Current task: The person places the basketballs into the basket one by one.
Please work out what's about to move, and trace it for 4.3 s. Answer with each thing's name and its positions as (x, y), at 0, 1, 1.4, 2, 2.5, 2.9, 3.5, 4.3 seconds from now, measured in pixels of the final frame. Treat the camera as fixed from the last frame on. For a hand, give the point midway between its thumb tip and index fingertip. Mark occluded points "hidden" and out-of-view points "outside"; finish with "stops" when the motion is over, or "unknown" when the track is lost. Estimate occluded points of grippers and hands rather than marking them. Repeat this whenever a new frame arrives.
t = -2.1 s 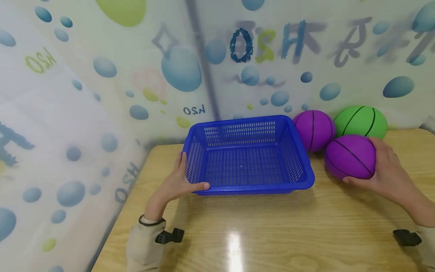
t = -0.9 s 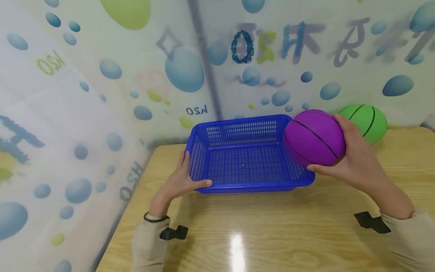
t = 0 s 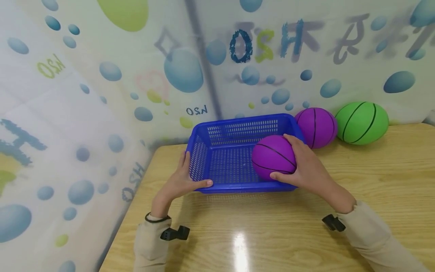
right hand: (275, 155) (270, 155) (270, 155) (298, 134) (321, 121) (319, 121) (316, 127) (316, 129)

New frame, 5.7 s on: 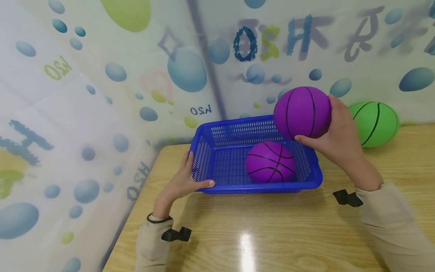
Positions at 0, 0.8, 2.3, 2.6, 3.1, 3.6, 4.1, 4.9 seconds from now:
purple basketball: (302, 114) (276, 123) stops
green basketball: (373, 124) (373, 124) (373, 124) (364, 123) (366, 123) (366, 115) (358, 101) (311, 110)
right hand: (308, 117) (295, 127) (377, 115) (370, 122) (372, 122) (373, 113) (366, 99) (320, 111)

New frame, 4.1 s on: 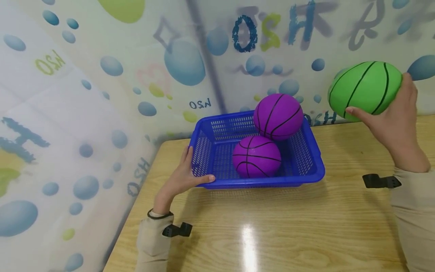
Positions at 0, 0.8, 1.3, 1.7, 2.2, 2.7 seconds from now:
green basketball: (365, 91) (315, 101) (302, 118) (298, 143) (286, 149) (284, 148)
right hand: (371, 89) (323, 103) (311, 120) (299, 140) (289, 137) (292, 137)

